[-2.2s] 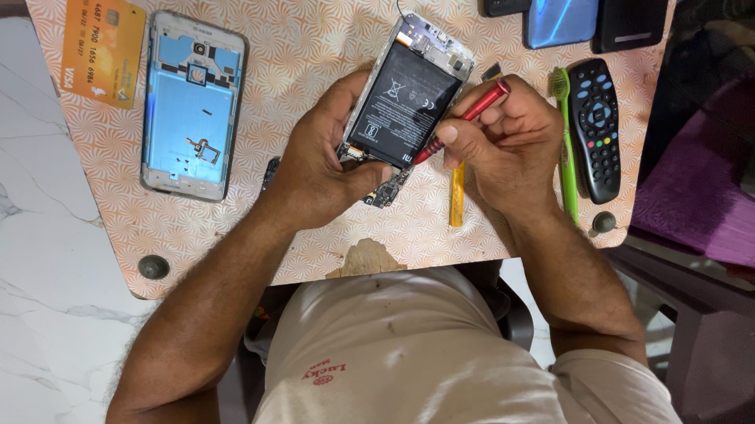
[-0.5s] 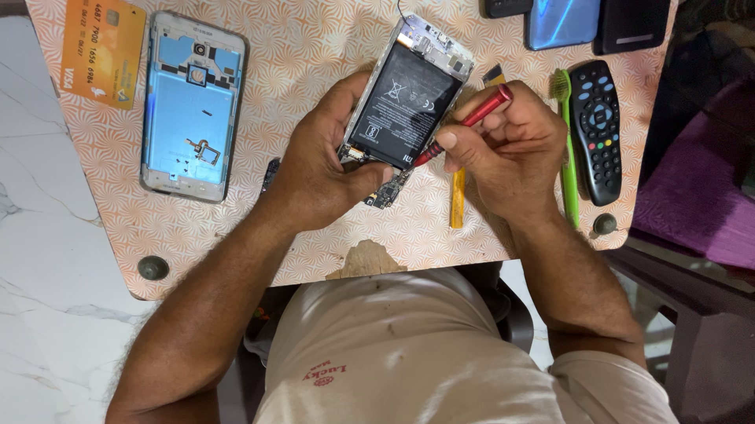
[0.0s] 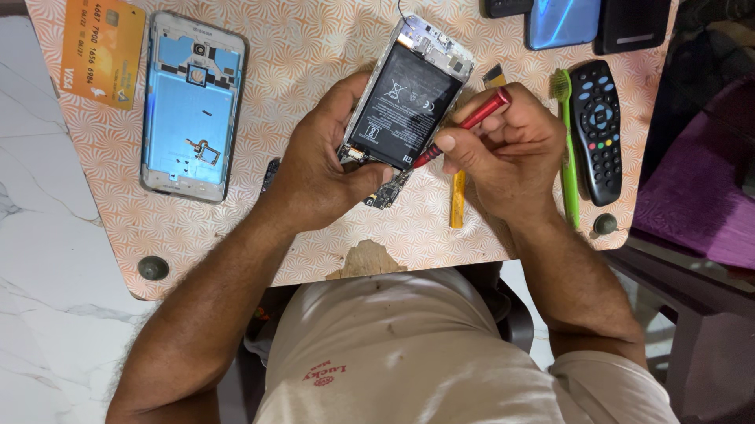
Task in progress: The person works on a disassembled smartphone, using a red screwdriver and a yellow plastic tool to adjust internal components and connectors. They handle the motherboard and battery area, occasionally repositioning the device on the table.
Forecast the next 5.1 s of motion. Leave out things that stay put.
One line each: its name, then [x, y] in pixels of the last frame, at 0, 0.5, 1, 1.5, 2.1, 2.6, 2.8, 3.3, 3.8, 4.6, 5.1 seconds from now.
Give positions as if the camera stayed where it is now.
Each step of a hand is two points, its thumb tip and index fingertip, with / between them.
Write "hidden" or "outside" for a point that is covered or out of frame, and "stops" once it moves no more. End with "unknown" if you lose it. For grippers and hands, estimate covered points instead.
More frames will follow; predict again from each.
opened smartphone with exposed battery: [405, 112] [404, 112] [404, 112] [404, 130] [427, 142] [497, 141] [493, 101] [470, 46] [490, 118] [376, 138] [365, 139]
red screwdriver: [458, 131] [460, 128] [471, 133] [510, 119] [524, 164] [665, 185] [716, 148] outside [706, 223] hidden hidden
left hand: [391, 169]/[389, 70] [392, 168]/[385, 69] [387, 171]/[382, 72] [376, 178]/[410, 94] [370, 185]/[403, 76] [402, 184]/[483, 167] [418, 148]/[486, 101] [397, 112]/[427, 25] [378, 145]/[449, 133] [332, 94]/[393, 74] [344, 106]/[396, 88]
right hand: [446, 135]/[463, 123] [448, 132]/[464, 121] [475, 127]/[484, 118] [460, 127]/[485, 66] [473, 130]/[491, 112] [559, 134]/[627, 105] [614, 92]/[694, 38] [622, 64]/outside [616, 124]/[687, 99] [443, 303]/[447, 269] [540, 317]/[546, 295]

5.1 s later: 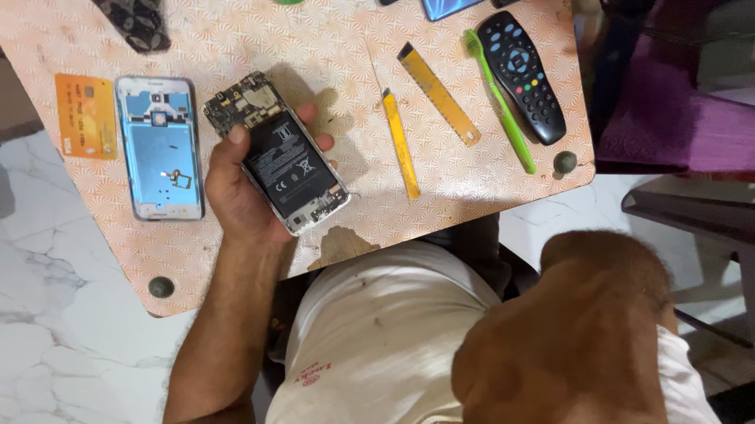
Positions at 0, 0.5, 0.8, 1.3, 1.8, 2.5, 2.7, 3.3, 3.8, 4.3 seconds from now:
opened smartphone with exposed battery: [278, 153] [298, 163] [302, 164] [304, 165] [292, 154] [284, 152] [285, 153] [320, 147] [310, 148] [310, 148]
small black speaker module: [217, 215] [217, 215] [217, 215] [217, 215] [217, 215] [217, 215] [217, 215] [223, 213] [228, 212] [234, 211]
left hand: [239, 127]/[292, 108] [248, 131]/[314, 112] [241, 128]/[316, 114] [237, 129]/[318, 116] [239, 126]/[307, 115] [228, 127]/[301, 119] [235, 127]/[305, 121] [303, 182]/[272, 164] [236, 237]/[199, 232] [230, 231]/[210, 225]
right hand: [441, 261]/[434, 238] [423, 137]/[423, 118] [413, 139]/[419, 109] [382, 143]/[379, 112] [336, 195]/[320, 95] [348, 225]/[332, 129] [343, 222]/[332, 128] [369, 196]/[367, 133] [362, 204]/[358, 142] [354, 204]/[353, 146]

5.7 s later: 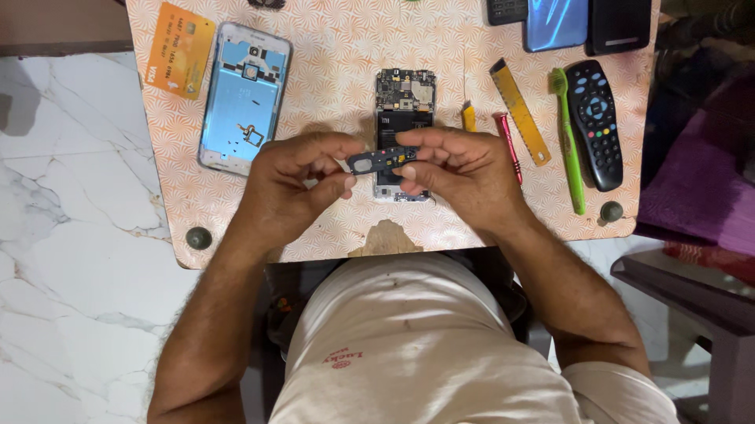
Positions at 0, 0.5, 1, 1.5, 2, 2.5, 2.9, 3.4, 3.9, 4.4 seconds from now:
small black speaker module: [381, 160] [388, 157] [389, 157] [386, 155] [393, 164] [394, 177] [392, 176] [405, 201] [464, 158] [394, 201]
left hand: [352, 181]/[359, 147] [355, 176]/[364, 148] [357, 173]/[366, 147] [354, 170]/[363, 142] [362, 177]/[366, 147] [372, 180]/[370, 164] [375, 180]/[373, 171] [344, 158]/[344, 142] [342, 159]/[342, 144] [358, 176]/[358, 160]
right hand: [411, 171]/[402, 141] [415, 173]/[408, 142] [416, 172]/[408, 140] [421, 169]/[408, 139] [419, 167]/[411, 151] [411, 192]/[412, 156] [405, 187]/[403, 165] [425, 219]/[421, 191] [469, 178]/[477, 147] [412, 221]/[409, 192]

